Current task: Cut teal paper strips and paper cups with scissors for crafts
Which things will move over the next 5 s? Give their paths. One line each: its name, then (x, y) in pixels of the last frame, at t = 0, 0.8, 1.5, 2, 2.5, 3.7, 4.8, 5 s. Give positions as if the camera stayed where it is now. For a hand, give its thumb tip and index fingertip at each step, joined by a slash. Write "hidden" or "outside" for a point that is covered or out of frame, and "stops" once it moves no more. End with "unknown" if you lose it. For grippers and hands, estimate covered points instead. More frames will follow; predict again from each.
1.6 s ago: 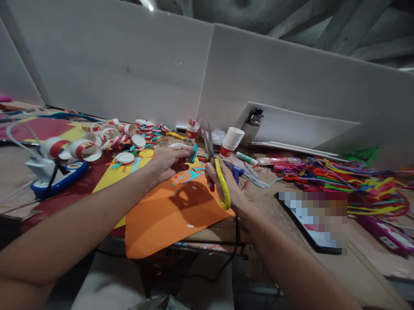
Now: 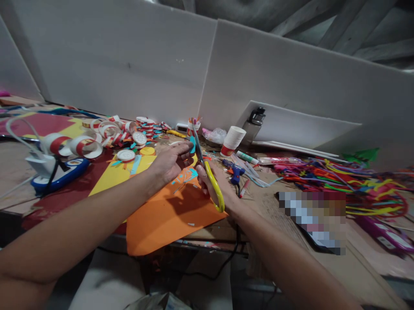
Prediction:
yellow and red handled scissors: (206, 171) (206, 171) (210, 168) (213, 166) (211, 170) (209, 176) (194, 198) (194, 198)
small teal paper piece: (192, 145) (192, 145) (192, 146) (188, 144) hidden (187, 141) (184, 134) (183, 134)

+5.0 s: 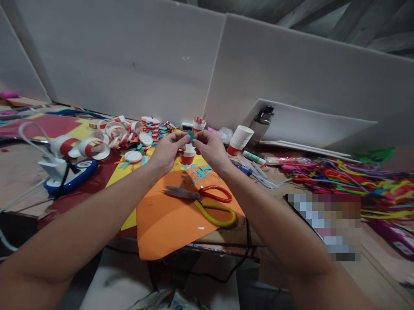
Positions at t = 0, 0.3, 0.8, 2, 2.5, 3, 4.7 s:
yellow and red handled scissors: (202, 201) (202, 201) (202, 201) (202, 201) (198, 199) (219, 166) hidden
small teal paper piece: (191, 136) (189, 146) hidden hidden hidden hidden hidden
small teal paper piece: hidden hidden hidden (202, 157) (189, 140) (181, 130) (194, 139)
left hand: (192, 136)/(187, 136) (184, 138)/(182, 136) (186, 141)/(182, 138) (204, 151)/(199, 156) (191, 139)/(188, 139) (182, 130)/(179, 131) (194, 139)/(192, 142)
right hand: (193, 141)/(193, 142) (194, 147)/(191, 147) (201, 154)/(200, 154) (207, 153)/(208, 157) (208, 208)/(199, 196) (212, 180)/(206, 160) unknown

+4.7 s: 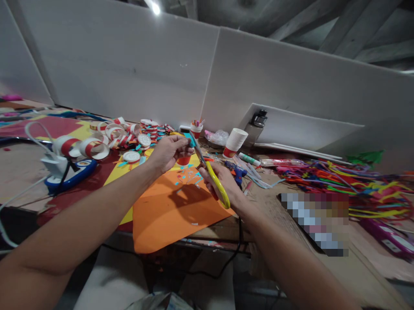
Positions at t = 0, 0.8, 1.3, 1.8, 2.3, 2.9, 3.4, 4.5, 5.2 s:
yellow and red handled scissors: hidden (208, 171) (208, 173) (216, 167) (214, 167) (220, 165) (217, 168) (208, 171) (207, 172)
small teal paper piece: (190, 139) (192, 143) (193, 145) (194, 148) (192, 145) (202, 158) (206, 163) (190, 142) (190, 142)
left hand: (190, 139)/(188, 142) (194, 144)/(192, 146) (195, 145)/(191, 147) (199, 150)/(190, 151) (193, 144)/(190, 144) (208, 157)/(199, 159) (208, 162)/(204, 163) (189, 144)/(186, 143) (189, 142)/(187, 142)

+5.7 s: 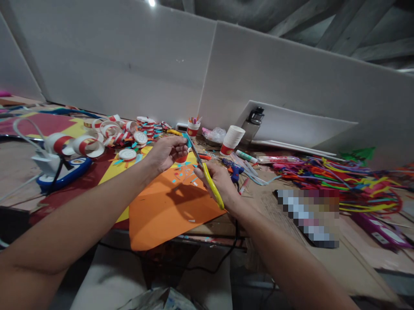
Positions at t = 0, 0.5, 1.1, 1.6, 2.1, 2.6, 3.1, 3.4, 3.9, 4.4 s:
yellow and red handled scissors: (204, 170) (205, 171) (206, 170) (206, 169) (220, 158) (219, 161) (212, 163) (207, 167) stops
small teal paper piece: (188, 139) (187, 141) (189, 144) (189, 144) (200, 158) (203, 161) (194, 147) stops
left hand: (185, 140)/(184, 140) (186, 142)/(184, 142) (190, 147)/(186, 144) (191, 147)/(186, 145) (204, 160)/(197, 161) (201, 169)/(207, 163) (198, 148)/(193, 152) (197, 148)/(193, 147) (197, 148)/(193, 148) (198, 148)/(191, 150)
right hand: (193, 170)/(198, 176) (193, 171)/(199, 177) (194, 171)/(202, 177) (193, 171)/(201, 176) (206, 158)/(213, 152) (205, 160)/(210, 156) (201, 161)/(204, 163) (198, 166)/(202, 171) stops

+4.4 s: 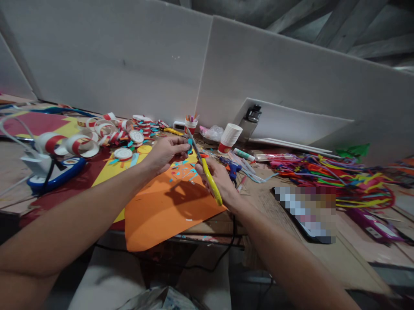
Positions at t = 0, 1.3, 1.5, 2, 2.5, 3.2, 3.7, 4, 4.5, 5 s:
yellow and red handled scissors: (204, 166) (213, 156) (210, 161) (203, 165) (204, 166) (212, 164) (212, 163) (213, 162) (212, 164) (206, 167)
small teal paper piece: (190, 146) (198, 158) (191, 150) (189, 146) (189, 148) (193, 160) (179, 139) hidden hidden hidden
left hand: (194, 146)/(188, 148) (198, 159)/(195, 159) (192, 149)/(188, 148) (189, 145)/(186, 145) (189, 146)/(187, 145) (198, 156)/(191, 158) (181, 134)/(177, 136) (177, 131)/(176, 133) (179, 138)/(180, 139) (182, 159)/(182, 133)
right hand: (193, 166)/(197, 171) (201, 156)/(205, 148) (199, 159)/(200, 159) (192, 167)/(197, 170) (192, 167)/(196, 170) (204, 157)/(202, 165) (202, 158)/(204, 165) (204, 158)/(205, 167) (201, 160)/(206, 168) (201, 167)/(203, 162)

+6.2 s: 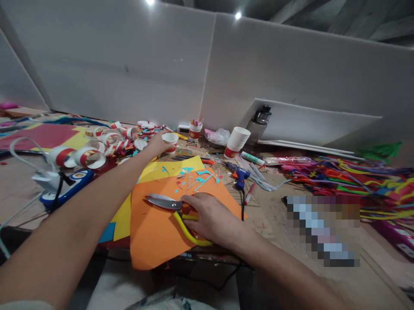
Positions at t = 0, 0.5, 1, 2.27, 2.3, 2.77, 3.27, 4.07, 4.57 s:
short red and white paper cup: (169, 142) (204, 140) (210, 147) stops
bunch of teal paper scraps: (197, 177) (197, 177) (197, 177) (183, 171) (183, 171) (195, 159) (142, 279) (130, 303) (130, 303)
left hand: (175, 147)/(168, 134) (206, 147)/(203, 131) (212, 154)/(209, 136) (167, 151)/(169, 149) (167, 151)/(170, 149) (167, 151)/(169, 150) (164, 151)/(165, 150) (163, 150)/(165, 149) (166, 153)/(167, 151)
right hand: (187, 221)/(184, 211) (185, 220)/(182, 210) (198, 195)/(193, 185) (175, 172)/(177, 169) (177, 170)/(178, 169) (190, 155)/(189, 157) (153, 204)/(162, 194) (171, 166)/(169, 168) (196, 183)/(196, 174)

